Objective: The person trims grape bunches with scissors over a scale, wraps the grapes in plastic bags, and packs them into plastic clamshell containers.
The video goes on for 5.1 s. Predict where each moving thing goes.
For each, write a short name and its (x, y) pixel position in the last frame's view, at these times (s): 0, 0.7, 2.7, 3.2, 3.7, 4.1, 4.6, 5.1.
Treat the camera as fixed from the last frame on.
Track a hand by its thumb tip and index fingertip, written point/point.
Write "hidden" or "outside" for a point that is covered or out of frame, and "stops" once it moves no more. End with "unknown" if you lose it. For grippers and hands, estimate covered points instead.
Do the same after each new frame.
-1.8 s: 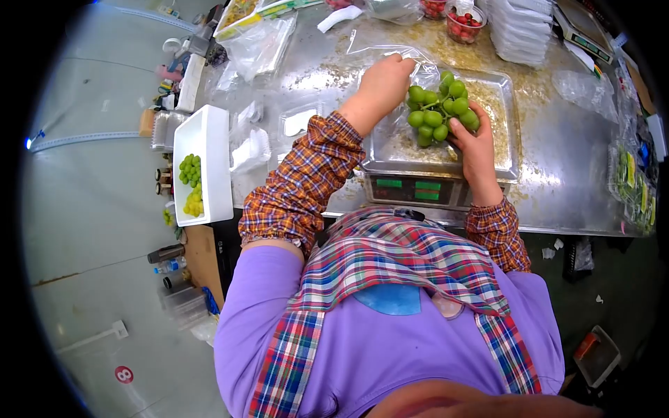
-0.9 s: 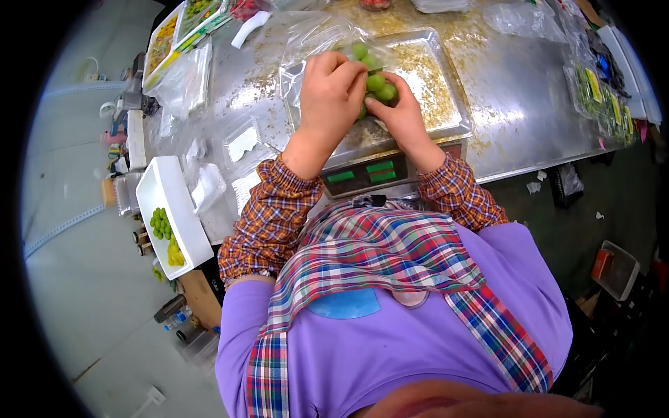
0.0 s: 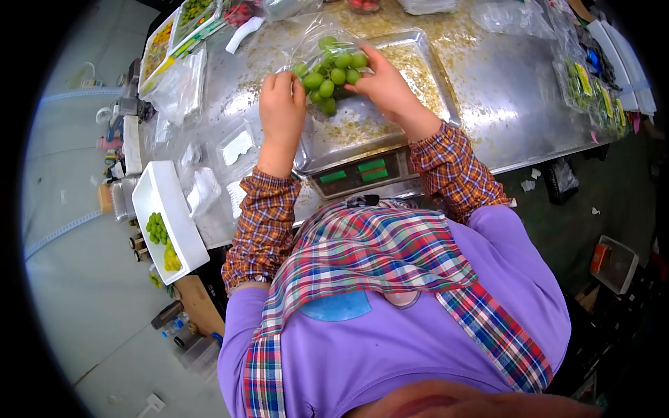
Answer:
bunch of green grapes: (330, 75) (325, 65) hidden (222, 299) (243, 271) (243, 238) (218, 212) (219, 208)
clear plastic bag: (326, 59) (316, 55) hidden (212, 289) (238, 271) (239, 242) (220, 214) (218, 205)

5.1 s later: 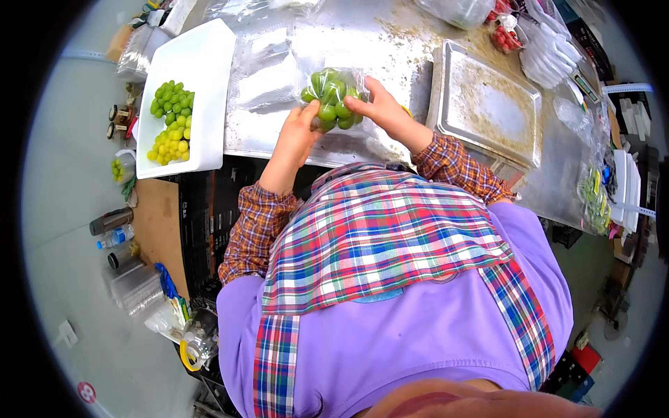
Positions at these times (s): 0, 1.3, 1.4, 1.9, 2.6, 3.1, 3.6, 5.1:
bunch of green grapes: (332, 99) (354, 104) (361, 105) (365, 108) (366, 111) (358, 115) (362, 109) (373, 116)
clear plastic bag: (334, 96) (353, 102) (360, 103) (365, 106) (366, 110) (358, 115) (362, 109) hidden
clear clamshell container with label: (334, 73) (334, 73) (334, 73) (334, 73) (334, 73) (351, 86) (369, 79) (364, 110)
left hand: (314, 104)/(323, 102) (341, 120)/(323, 93) (355, 115)/(345, 84) (357, 105)/(343, 86) (366, 79)/(346, 90) (344, 43)/(343, 36) (358, 43)/(366, 39) (343, 131)/(326, 117)
right hand: (345, 99)/(346, 85) (369, 114)/(355, 77) (371, 113)/(366, 77) (375, 116)/(376, 86) (376, 130)/(379, 83) (357, 135)/(347, 104) (360, 133)/(351, 108) (404, 123)/(398, 108)

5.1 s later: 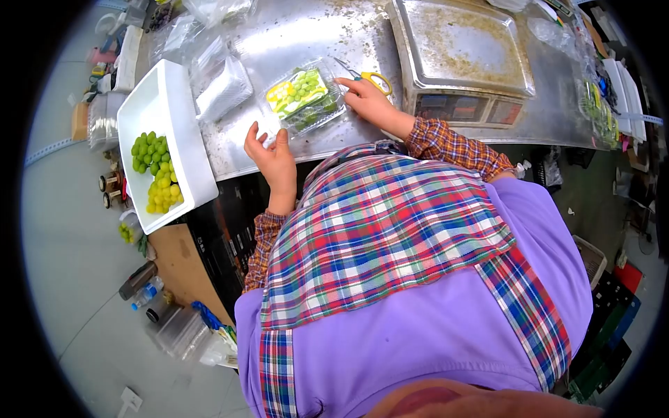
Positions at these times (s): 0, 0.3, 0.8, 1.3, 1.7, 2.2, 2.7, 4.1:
bunch of green grapes: (308, 103) (305, 103) (305, 104) (309, 99) (314, 111) (316, 105) (309, 104) (578, 63)
clear clamshell container with label: (304, 98) (303, 97) (304, 98) (306, 99) (306, 108) (308, 101) (305, 102) (531, 52)
left hand: (281, 131)/(261, 124) (277, 136)/(278, 134) (285, 139)/(283, 138) (289, 139)/(280, 134) (288, 144)/(278, 143) (287, 140)/(292, 149) (286, 135)/(286, 147) (558, 80)/(523, 23)
right hand: (345, 96)/(335, 83) (347, 98)/(346, 85) (347, 99)/(349, 93) (351, 100)/(353, 107) (352, 114)/(355, 122) (351, 110)/(358, 122) (354, 114)/(355, 119) (604, 111)/(574, 70)

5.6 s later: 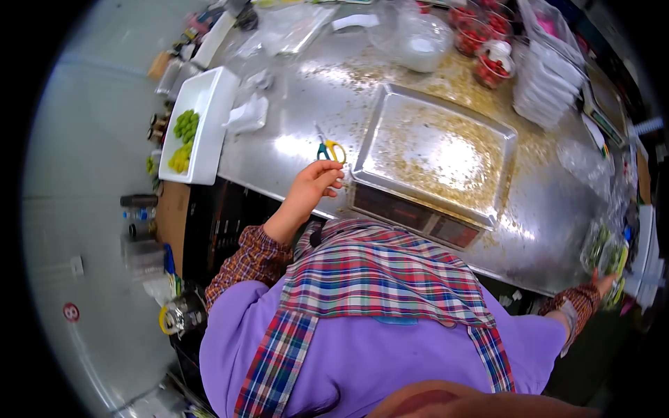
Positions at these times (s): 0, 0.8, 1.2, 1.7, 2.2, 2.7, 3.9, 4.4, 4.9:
bunch of green grapes: (605, 252) (583, 245) hidden hidden hidden hidden hidden hidden hidden
clear clamshell container with label: (605, 251) (599, 243) stops
clear clamshell container with white pad: (250, 102) (238, 103) (258, 105) (269, 113) stops
clear plastic bag: hidden (238, 46) (238, 46) (238, 44) (192, 9) (179, 1) (229, 54) hidden hidden
clear plastic bag: hidden hidden hidden hidden hidden hidden (289, 18) (260, 13) outside
left hand: (335, 171)/(340, 167) (235, 133)/(231, 119) (242, 147)/(243, 136) (236, 47)/(239, 45) outside (160, 8)/(162, 6) (302, 28)/(299, 26) outside outside
right hand: (616, 270)/(612, 272) (582, 267)/(593, 255) (302, 171)/(311, 154) (287, 172)/(293, 158) (299, 174)/(303, 165) (296, 181)/(300, 174) (289, 200)/(292, 193) (288, 192)/(290, 185) (286, 186)/(288, 179)

